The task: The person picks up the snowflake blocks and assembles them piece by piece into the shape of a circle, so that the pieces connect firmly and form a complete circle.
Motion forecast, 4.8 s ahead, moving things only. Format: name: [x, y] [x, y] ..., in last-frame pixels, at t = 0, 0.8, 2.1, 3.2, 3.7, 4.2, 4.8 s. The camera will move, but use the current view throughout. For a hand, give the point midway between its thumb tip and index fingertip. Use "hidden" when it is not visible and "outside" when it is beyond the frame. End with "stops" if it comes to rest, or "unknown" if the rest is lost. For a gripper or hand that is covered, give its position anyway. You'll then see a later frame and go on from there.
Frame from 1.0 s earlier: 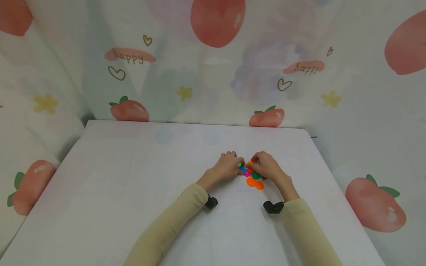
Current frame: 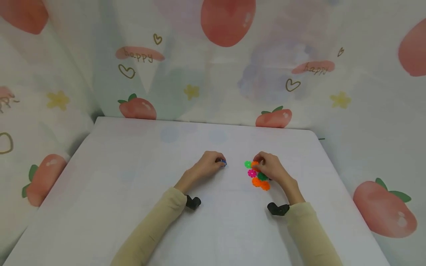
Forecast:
blue snowflake block: [223, 163] [201, 158] [201, 162] [204, 170] [197, 169] stops
orange snowflake block: [255, 164] [223, 157] [206, 164] [208, 166] [200, 162] stops
light green snowflake block: [248, 165] [248, 165] [248, 165] [248, 165] [248, 164] [249, 163] [239, 162]
left hand: [233, 164] [210, 158] [209, 163] [214, 165] [206, 163] stops
right hand: [261, 164] [230, 155] [214, 161] [217, 158] [241, 154] [255, 161] [246, 159]

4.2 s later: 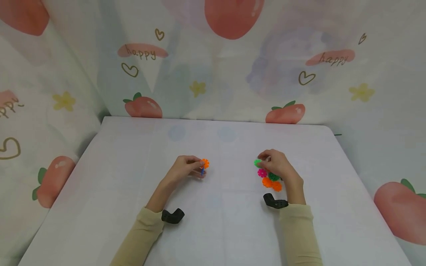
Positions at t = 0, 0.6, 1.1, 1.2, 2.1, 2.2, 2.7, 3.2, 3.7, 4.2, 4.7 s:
blue snowflake block: [203, 171] [203, 170] [204, 172] [204, 172] [205, 174] [205, 174] [207, 178] [213, 178] stops
orange snowflake block: [205, 163] [205, 163] [206, 164] [206, 164] [209, 167] stops
light green snowflake block: [258, 163] [248, 162] [227, 160] [223, 161] [214, 163] [214, 163] [214, 167] [214, 164] [210, 164] stops
left hand: [212, 164] [213, 164] [213, 163] [213, 164] [215, 167] [215, 167] [217, 171] [219, 167] stops
right hand: [265, 160] [255, 159] [235, 159] [231, 159] [224, 162] [224, 163] [223, 166] [223, 160] [251, 165] [270, 173] [263, 169]

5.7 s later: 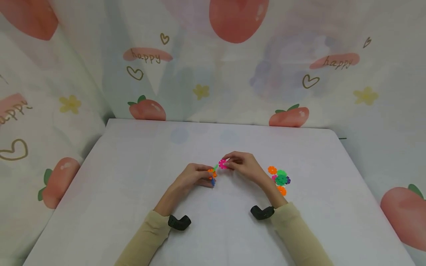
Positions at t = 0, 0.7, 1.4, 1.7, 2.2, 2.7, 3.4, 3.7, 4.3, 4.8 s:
light green snowflake block: [216, 168] [217, 171] [215, 169] [211, 165] [208, 168] [207, 169] stops
pink snowflake block: [223, 164] [222, 165] [218, 164] [212, 159] [209, 161] [208, 162] stops
orange snowflake block: [272, 170] [272, 170] [272, 170] [272, 170] [272, 170] [270, 169] [266, 168] [251, 164] [227, 161] [215, 161]
left hand: [221, 172] [223, 173] [226, 169] [222, 166] [217, 161] [216, 164] stops
right hand: [232, 162] [228, 163] [227, 159] [227, 156] [246, 161] [275, 168] [273, 168] [258, 166] [235, 161] [222, 162]

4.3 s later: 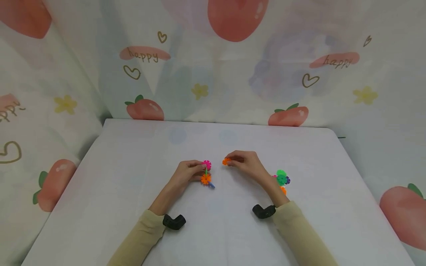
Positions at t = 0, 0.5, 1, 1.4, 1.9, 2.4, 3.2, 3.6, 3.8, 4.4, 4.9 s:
orange snowflake block: [226, 161] [214, 161] [210, 165] [208, 163] [204, 160] [203, 160] [203, 160] stops
orange snowflake block: [271, 185] [271, 185] [271, 185] [271, 185] [271, 185] [271, 185] [267, 182] [253, 173] [243, 170] [222, 161] [212, 158]
right hand: [234, 162] [222, 162] [219, 165] [222, 160] [245, 165] [266, 174] [272, 181] [257, 173] [250, 168] [230, 161] [221, 156]

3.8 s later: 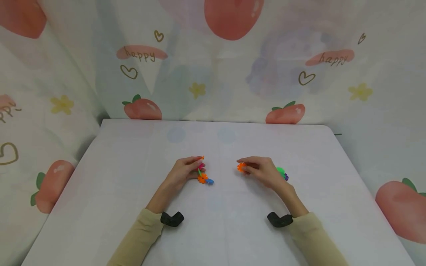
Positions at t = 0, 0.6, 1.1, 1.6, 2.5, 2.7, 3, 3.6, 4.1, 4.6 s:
blue snowflake block: [210, 182] [212, 182] [210, 184] [211, 186] [218, 177] stops
orange snowflake block: [203, 178] [204, 179] [203, 180] [204, 182] [211, 178] stops
orange snowflake block: [242, 168] [221, 159] [210, 156] [209, 158] [202, 155] [202, 156] [201, 157] stops
orange snowflake block: hidden hidden [268, 183] [268, 183] [268, 183] [268, 183] [268, 183] [264, 181] [248, 171] [230, 162]
right hand: [248, 166] [229, 159] [219, 155] [217, 156] [251, 161] [263, 166] [273, 176] [271, 179] [255, 168] [238, 161]

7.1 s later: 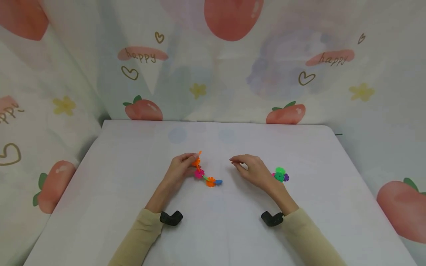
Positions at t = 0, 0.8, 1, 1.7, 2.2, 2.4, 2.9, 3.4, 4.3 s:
dark green snowflake block: [280, 176] [280, 176] [280, 176] [281, 176] [278, 174] [270, 173] [248, 165] [224, 159] [207, 155]
right hand: [239, 162] [275, 177] [281, 180] [286, 177] [284, 175] [277, 173] [256, 164] [233, 157] [215, 153]

